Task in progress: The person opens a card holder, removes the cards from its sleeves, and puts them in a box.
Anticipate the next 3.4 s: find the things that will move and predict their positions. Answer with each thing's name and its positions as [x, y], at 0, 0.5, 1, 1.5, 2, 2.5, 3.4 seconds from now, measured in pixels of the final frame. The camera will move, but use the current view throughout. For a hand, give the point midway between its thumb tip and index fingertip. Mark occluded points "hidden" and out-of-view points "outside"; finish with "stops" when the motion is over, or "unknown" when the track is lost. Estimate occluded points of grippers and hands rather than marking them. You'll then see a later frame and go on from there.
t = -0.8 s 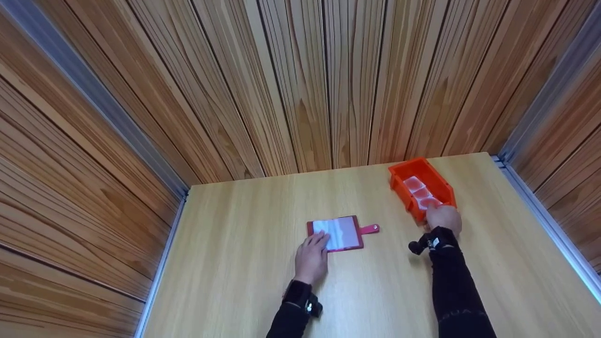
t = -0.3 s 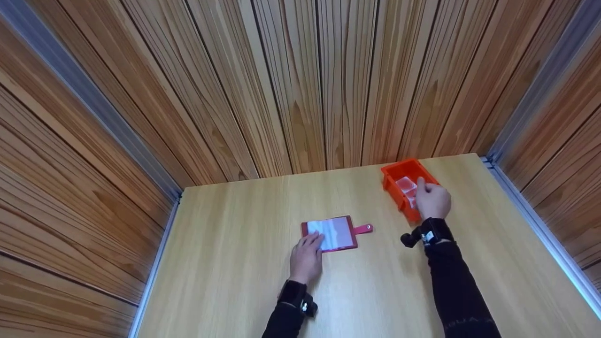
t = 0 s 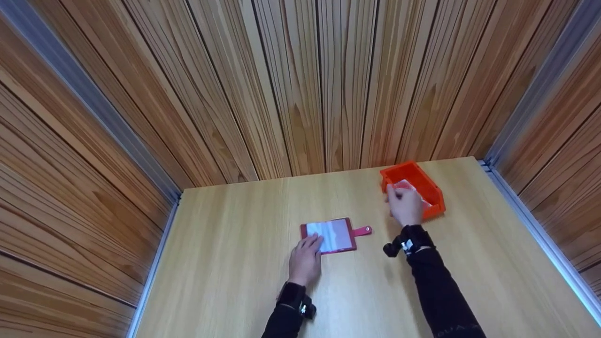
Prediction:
right hand: [391, 194] [349, 224] [345, 232] [346, 232] [346, 238] [348, 236] [327, 239]

